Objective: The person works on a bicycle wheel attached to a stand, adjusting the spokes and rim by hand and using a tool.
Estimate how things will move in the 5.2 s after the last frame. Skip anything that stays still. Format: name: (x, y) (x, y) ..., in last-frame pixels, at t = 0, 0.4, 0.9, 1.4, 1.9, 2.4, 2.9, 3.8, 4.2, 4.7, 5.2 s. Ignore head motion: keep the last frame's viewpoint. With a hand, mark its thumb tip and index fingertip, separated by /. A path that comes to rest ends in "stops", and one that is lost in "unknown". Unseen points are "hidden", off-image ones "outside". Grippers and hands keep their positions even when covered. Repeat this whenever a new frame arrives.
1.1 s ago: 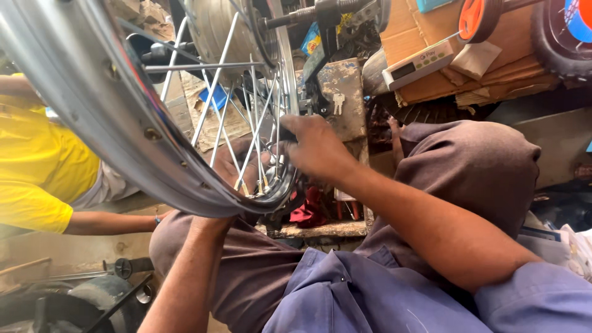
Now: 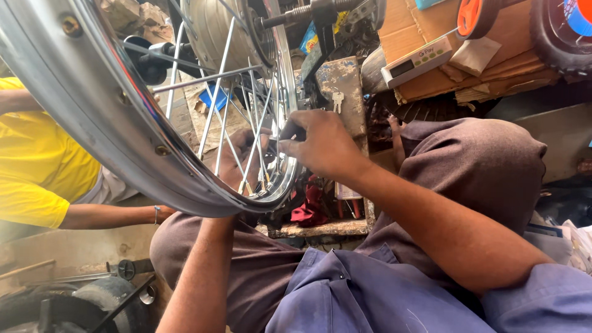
small metal spoke wrench: (275, 141) (278, 142) (288, 135) (277, 144) (283, 143) (282, 148) (294, 137) (279, 144) (277, 143) (276, 143) (280, 164)
left hand: (265, 139)/(269, 135) (275, 143)/(272, 141) (261, 144)/(256, 129) (249, 128)/(263, 129) (269, 150)/(278, 143) (257, 139)/(267, 141) (246, 135)/(251, 131) (260, 139)/(266, 135) (255, 137)/(264, 137) (257, 140)/(264, 137) (228, 141)/(260, 137)
right hand: (282, 146)/(290, 139) (277, 152)/(286, 135) (289, 141)/(290, 121) (276, 150)/(273, 126) (282, 156)/(281, 118) (286, 154)/(282, 137) (297, 145)/(297, 129) (283, 154)/(284, 132) (283, 151)/(280, 134) (273, 145)/(278, 133) (286, 168)/(261, 149)

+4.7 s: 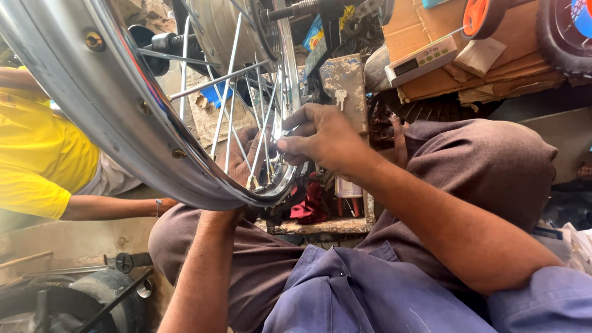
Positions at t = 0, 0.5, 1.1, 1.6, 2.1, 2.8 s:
chrome spoked wheel: (182, 95) (181, 95) (172, 83) (162, 65) (159, 7) (176, 22)
small metal spoke wrench: (279, 138) (282, 159) (266, 172) (237, 156) (234, 137) (261, 147)
left hand: (259, 134)/(267, 132) (230, 135)/(262, 131) (159, 148)/(177, 111) (28, 68)/(100, 86) outside (128, 128)/(149, 84)
right hand: (276, 139)/(281, 127) (288, 164)/(264, 143) (265, 178)/(235, 155) (251, 174)/(221, 129) (234, 166)/(216, 125) (268, 153)/(258, 126)

